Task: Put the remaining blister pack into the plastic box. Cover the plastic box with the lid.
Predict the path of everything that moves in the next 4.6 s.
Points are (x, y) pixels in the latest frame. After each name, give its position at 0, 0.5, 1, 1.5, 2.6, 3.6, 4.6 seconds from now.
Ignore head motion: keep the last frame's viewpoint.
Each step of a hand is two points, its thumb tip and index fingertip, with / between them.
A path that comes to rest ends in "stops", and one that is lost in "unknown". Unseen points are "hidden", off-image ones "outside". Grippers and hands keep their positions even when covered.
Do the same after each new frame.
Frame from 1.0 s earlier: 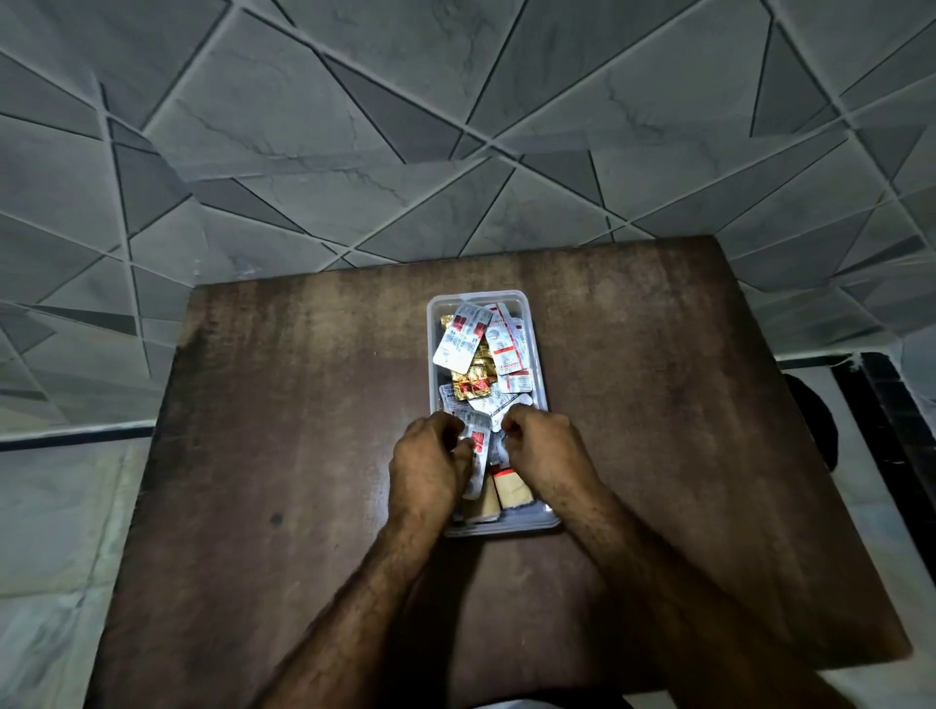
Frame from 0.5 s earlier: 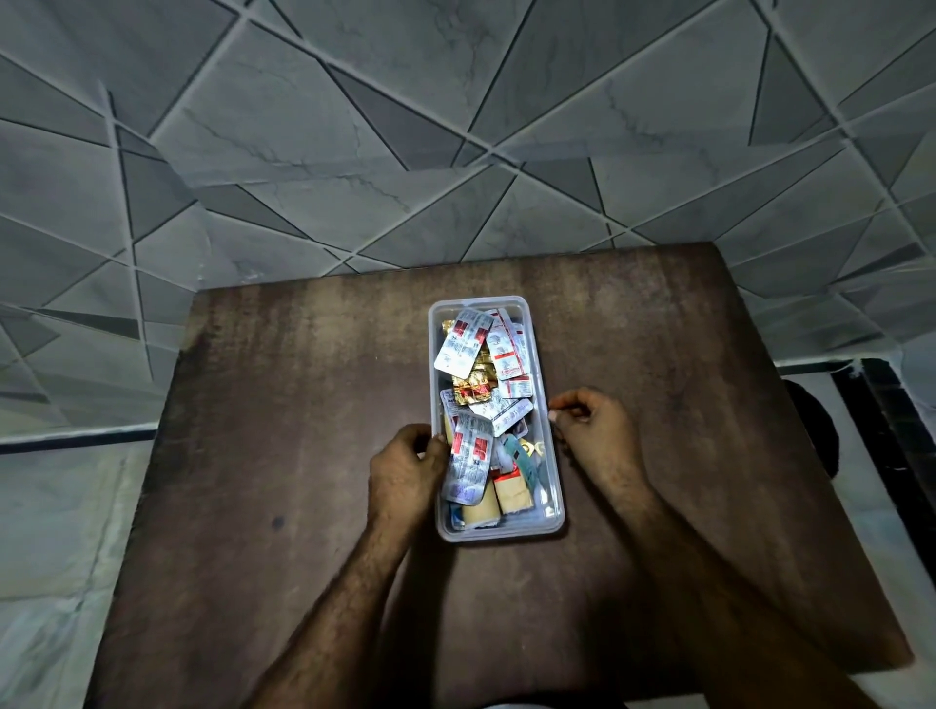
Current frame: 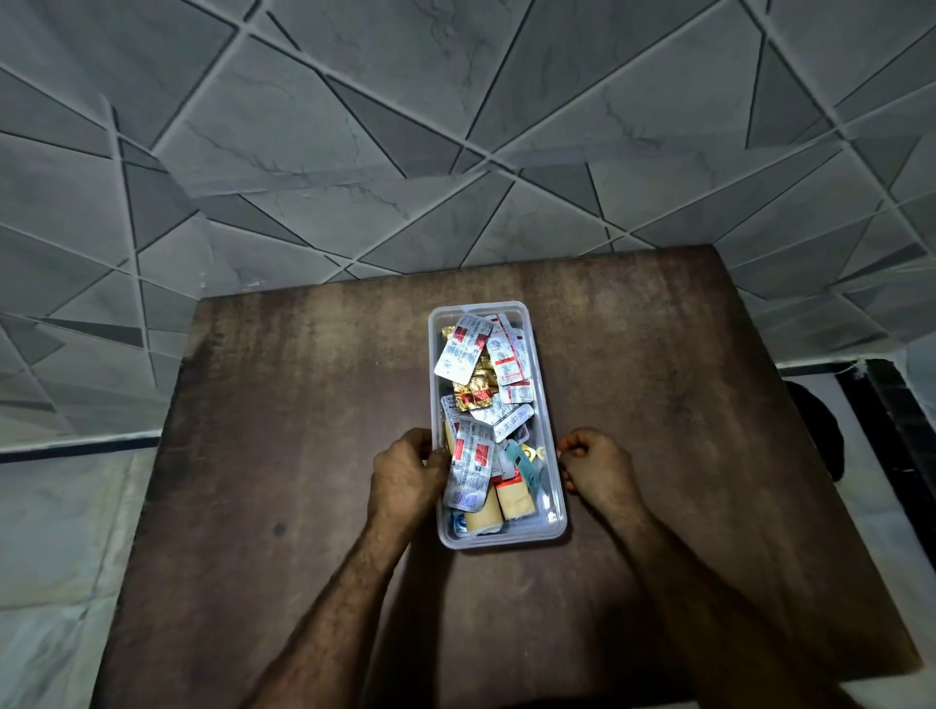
clear plastic box: (494, 424) (485, 423) (471, 422) (476, 423) (441, 452) (480, 433) (481, 433)
blue-grey plastic lid: hidden hidden (552, 420) (568, 386) (501, 406) (477, 423) (480, 423)
left hand: (443, 443)/(439, 438) (431, 445)/(432, 446) (418, 448)/(420, 442) (419, 448)/(425, 441) (465, 422)/(465, 420) (431, 418)/(421, 412) (429, 410)/(427, 418)
right hand: (557, 456)/(549, 450) (546, 458)/(550, 466) (569, 442)/(576, 442) (599, 392)/(602, 384) (455, 458)/(456, 432) (525, 428)/(529, 399) (523, 418)/(531, 426)

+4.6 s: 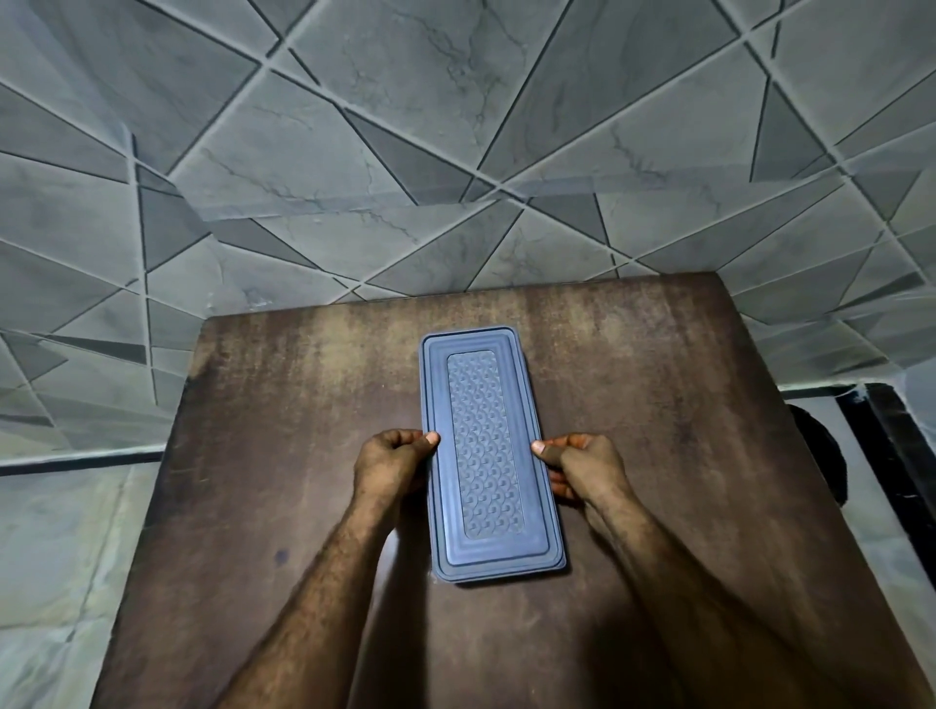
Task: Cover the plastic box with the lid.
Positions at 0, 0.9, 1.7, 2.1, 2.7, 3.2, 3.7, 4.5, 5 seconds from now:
clear plastic box: (488, 460) (487, 459) (492, 460) (486, 458) (488, 464) (486, 463) (489, 469) (488, 474) (490, 481)
left hand: (436, 436)/(433, 444) (434, 334)/(428, 346) (455, 324)/(450, 336) (438, 376)/(437, 385) (440, 409)/(433, 410) (454, 466)/(432, 473) (451, 493)/(436, 502) (459, 596)/(440, 577) (461, 597)/(435, 576)
right hand: (530, 446)/(539, 454) (501, 321)/(516, 342) (489, 321)/(507, 333) (504, 366)/(516, 375) (515, 391)/(524, 396) (516, 446)/(530, 453) (527, 473)/(537, 486) (535, 574)/(556, 565) (533, 568)/(560, 563)

